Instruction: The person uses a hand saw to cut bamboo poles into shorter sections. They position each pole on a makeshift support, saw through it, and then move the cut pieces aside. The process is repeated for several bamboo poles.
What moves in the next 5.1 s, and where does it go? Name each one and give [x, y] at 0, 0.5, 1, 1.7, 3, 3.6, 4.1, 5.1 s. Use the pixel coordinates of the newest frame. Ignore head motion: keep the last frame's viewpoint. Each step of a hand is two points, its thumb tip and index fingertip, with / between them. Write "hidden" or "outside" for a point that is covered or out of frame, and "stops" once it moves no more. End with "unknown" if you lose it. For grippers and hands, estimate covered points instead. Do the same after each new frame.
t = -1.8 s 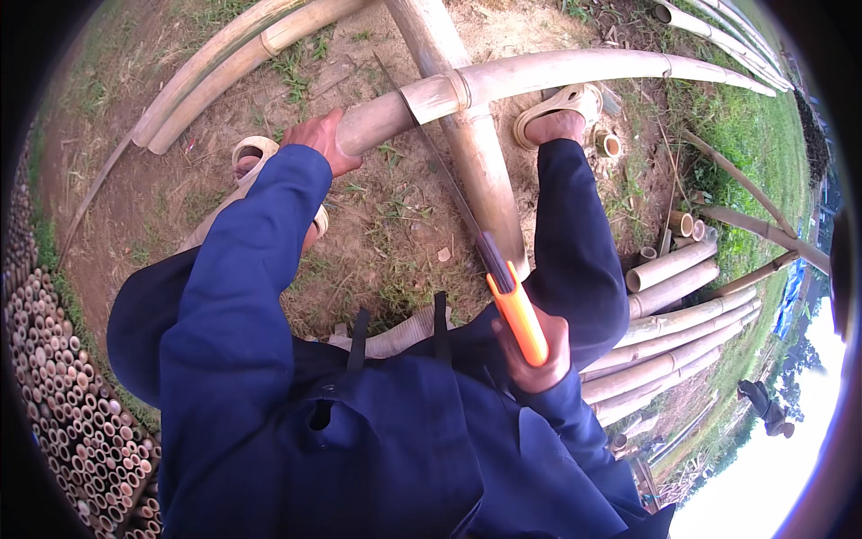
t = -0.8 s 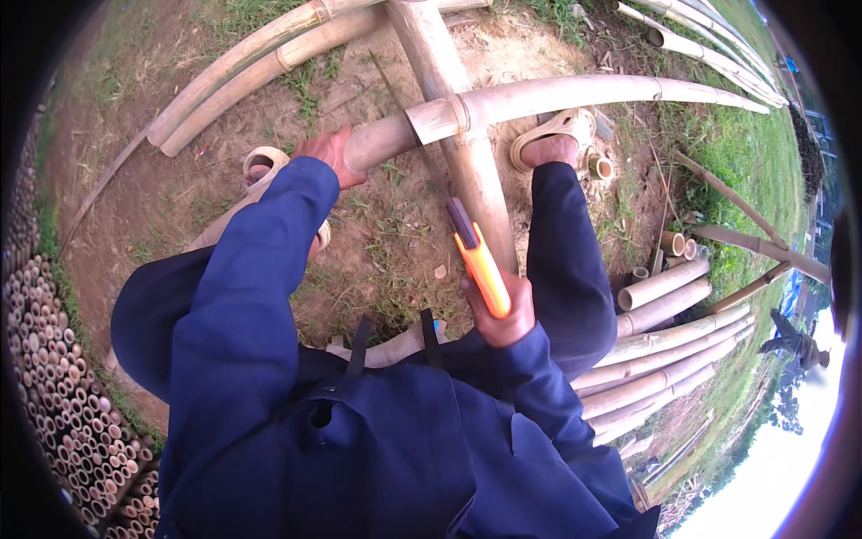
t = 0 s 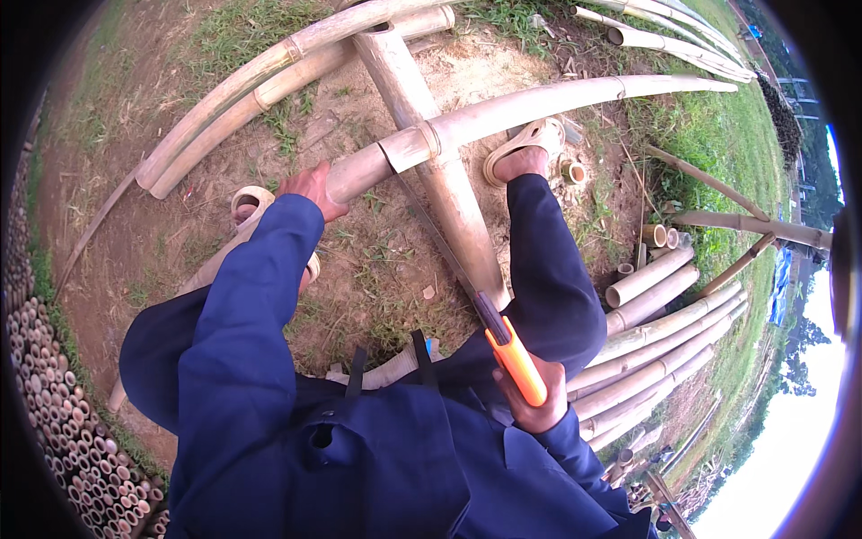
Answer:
hand saw with orange handle: [469, 286] [448, 259] [426, 221] [401, 207] [362, 226] stops
shorter thick bamboo section: [226, 256] [228, 255] [334, 185] [329, 194] [183, 238] [167, 228] [223, 163] [609, 357]
left hand: [339, 208]/[323, 177] [341, 208]/[325, 176] [341, 207]/[326, 174] [341, 213]/[327, 182] [307, 158]/[282, 120] [87, 281]/[74, 298] [106, 279]/[129, 258] [654, 322]/[650, 274]
right hand: [485, 353]/[485, 337] [474, 331]/[474, 317] [445, 288]/[447, 276] [426, 276]/[434, 272] [251, 210]/[251, 176] [199, 153]/[236, 117] [377, 72]/[397, 54] [533, 451]/[577, 442]

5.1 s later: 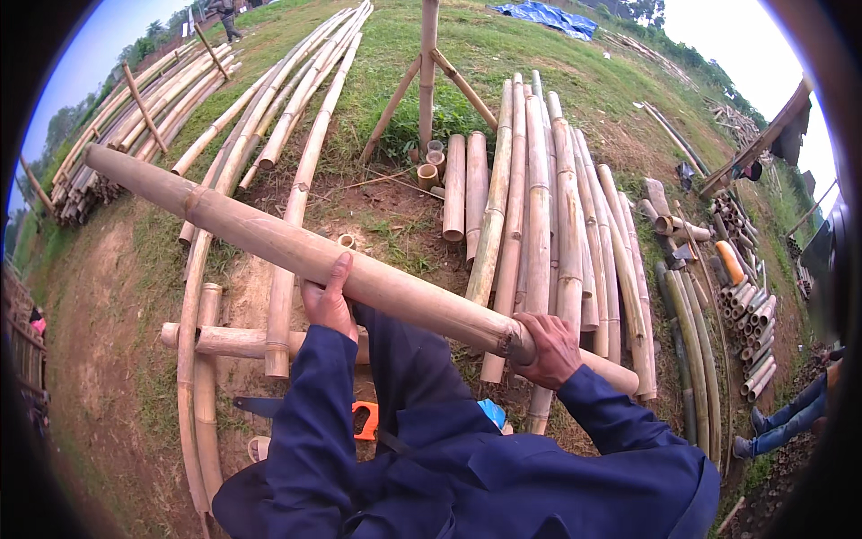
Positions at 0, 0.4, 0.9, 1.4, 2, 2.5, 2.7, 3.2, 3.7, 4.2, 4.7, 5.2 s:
shorter thick bamboo section: [391, 290] [491, 288] [584, 289] [565, 274] [499, 224] stops
long thick bamboo pole: [302, 186] [302, 186] [302, 186] [302, 186] [302, 186] [302, 186] [302, 186] [301, 209] [255, 232] [264, 331] [246, 351] [241, 328]
left hand: [348, 257]/[333, 248] [501, 295]/[482, 283] [484, 288]/[458, 251] [311, 338]/[301, 325] [261, 359]/[251, 347] [236, 373]/[237, 373] [264, 357]/[255, 359] [307, 335]/[276, 327] [246, 419]/[234, 401] outside [275, 530]/[251, 526] [264, 525]/[235, 511]
right hand: [516, 365]/[521, 318] [553, 441]/[567, 410] [569, 403]/[584, 388] [551, 293]/[576, 288] [594, 301]/[601, 293] [454, 312]/[457, 275] [407, 340]/[405, 283] [402, 337]/[401, 287] [397, 342]/[393, 290] [409, 334]/[400, 278] [409, 330]/[402, 274] [413, 330]/[409, 274]

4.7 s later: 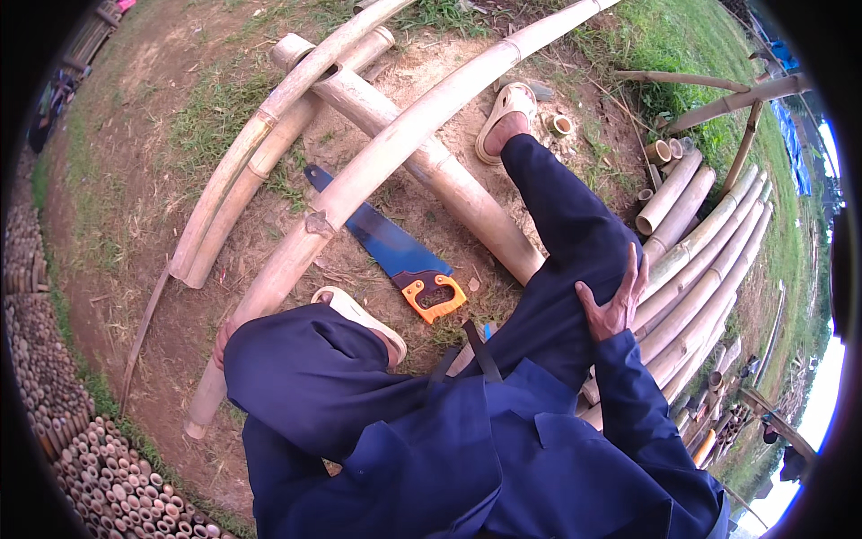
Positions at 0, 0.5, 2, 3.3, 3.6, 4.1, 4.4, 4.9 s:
long thick bamboo pole: [397, 141] [398, 107] [390, 180] stops
thin split bamboo strip: [146, 323] [146, 323] [157, 287] [184, 304] [274, 172] [269, 278] [277, 291] [286, 281]
left hand: [243, 337]/[220, 321] [233, 321]/[211, 285] [197, 223]/[188, 219] [424, 95]/[371, 78] [253, 224]/[182, 142] [249, 318]/[221, 313] [286, 296]/[258, 294] [291, 292]/[268, 285]
right hand: [582, 284]/[635, 244] [584, 286]/[636, 248] [591, 283]/[642, 243] [257, 272]/[251, 238] [264, 180]/[260, 173] [520, 65]/[497, 70] [491, 79]/[483, 85] [457, 80]/[456, 81]

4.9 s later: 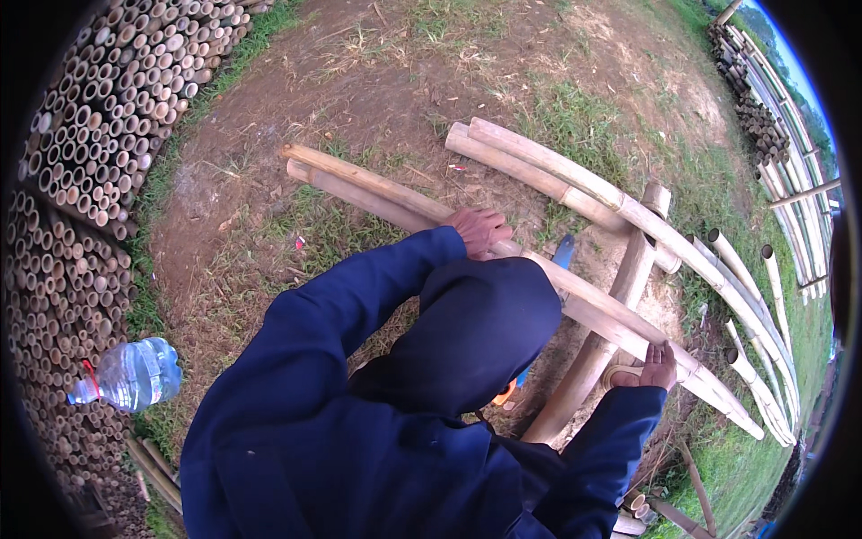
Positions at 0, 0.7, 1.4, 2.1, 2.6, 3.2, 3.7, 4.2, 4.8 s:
long thick bamboo pole: [582, 311] [582, 311] [582, 311] [519, 229] [509, 228] [486, 259] [486, 253] [478, 258] [478, 258]
thin split bamboo strip: [532, 263] [597, 310] [565, 293] [497, 203] [500, 207] [449, 261] [459, 243] [490, 236] [545, 278]
left hand: [497, 256]/[499, 232] [484, 277]/[500, 243] [493, 281]/[498, 249] [328, 146]/[356, 98] [477, 216]/[492, 185] [457, 267]/[464, 245] [460, 239]/[470, 232] [471, 246]/[461, 213] [468, 245]/[468, 218]
right hand: [670, 343]/[665, 341] [638, 334]/[634, 344] [621, 368]/[655, 326] [510, 231]/[517, 205] [525, 246]/[541, 204] [548, 306]/[549, 284] [561, 310]/[559, 283] [559, 299]/[561, 265] [564, 305]/[569, 279]

